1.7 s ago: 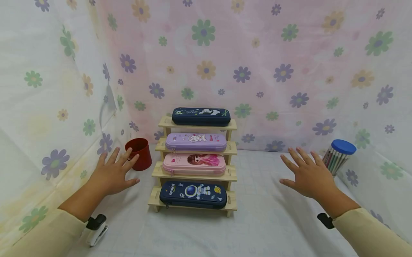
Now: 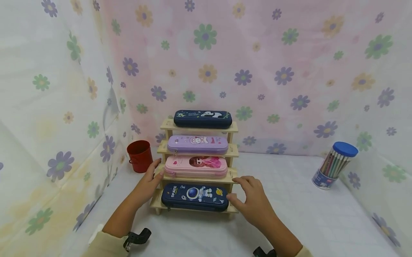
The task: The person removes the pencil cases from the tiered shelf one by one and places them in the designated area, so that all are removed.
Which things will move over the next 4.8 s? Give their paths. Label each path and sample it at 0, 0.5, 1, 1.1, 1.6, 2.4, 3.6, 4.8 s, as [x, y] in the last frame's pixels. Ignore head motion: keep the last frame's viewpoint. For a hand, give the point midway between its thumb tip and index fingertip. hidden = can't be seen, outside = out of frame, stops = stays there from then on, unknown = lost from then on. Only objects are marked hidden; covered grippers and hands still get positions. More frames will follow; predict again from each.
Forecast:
navy astronaut pencil case: [195, 196] [195, 196] [195, 196] [195, 196] [195, 196] [200, 199] [228, 203] [265, 200]
right hand: [232, 189] [221, 198] [219, 197] [219, 197] [220, 197] [223, 198] [254, 198] [292, 197]

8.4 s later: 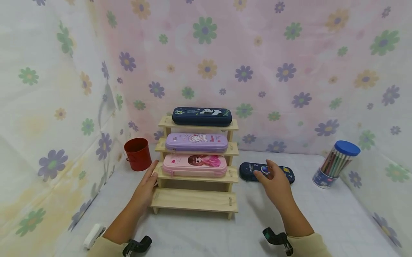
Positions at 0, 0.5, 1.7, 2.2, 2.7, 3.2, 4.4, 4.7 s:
pink princess pencil case: [194, 164] [194, 164] [194, 164] [194, 165] [195, 165] [196, 165] [212, 171] [218, 173]
right hand: [265, 164] [235, 170] [218, 166] [217, 165] [218, 166] [220, 167] [237, 173] [243, 174]

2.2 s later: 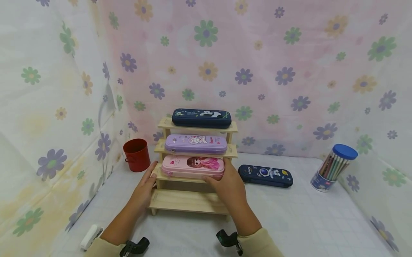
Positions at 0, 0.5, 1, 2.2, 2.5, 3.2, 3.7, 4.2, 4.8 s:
pink princess pencil case: [193, 166] [194, 166] [195, 167] [211, 173] [217, 175] [232, 175] [247, 175] [262, 177] [276, 179]
right hand: [216, 167] [217, 167] [219, 168] [236, 175] [242, 175] [258, 176] [273, 177] [290, 181] [303, 185]

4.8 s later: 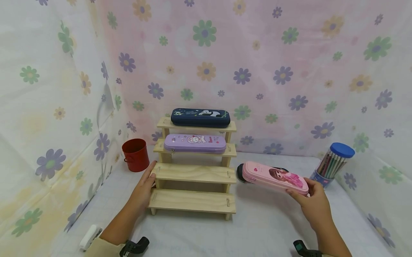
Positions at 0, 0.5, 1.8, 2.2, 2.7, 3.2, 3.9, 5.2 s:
pink princess pencil case: [275, 178] [270, 184] [270, 190] stops
right hand: [302, 183] [294, 187] [293, 192] [294, 191] [284, 176] [253, 162] [227, 146] [217, 143]

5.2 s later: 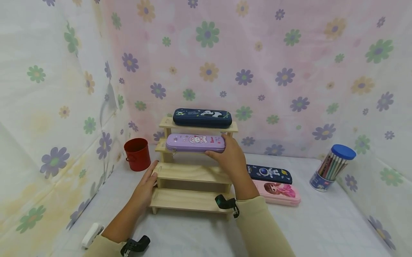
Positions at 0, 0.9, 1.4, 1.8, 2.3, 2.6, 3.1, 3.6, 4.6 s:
purple cartoon pencil case: [196, 142] [196, 142] [199, 144] [207, 149] [220, 155] [229, 159] [244, 167] [259, 177] [275, 195]
right hand: [218, 143] [219, 144] [222, 146] [231, 150] [245, 157] [254, 161] [270, 169] [283, 179] [301, 198]

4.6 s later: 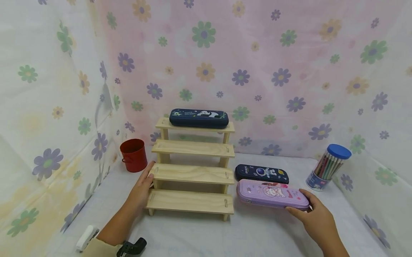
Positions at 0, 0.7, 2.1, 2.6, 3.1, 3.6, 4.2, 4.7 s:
purple cartoon pencil case: [272, 195] [274, 206] [271, 209] [271, 209] [267, 207] stops
right hand: [298, 198] [296, 206] [294, 212] [294, 212] [293, 204] [270, 189] [240, 158] [220, 137]

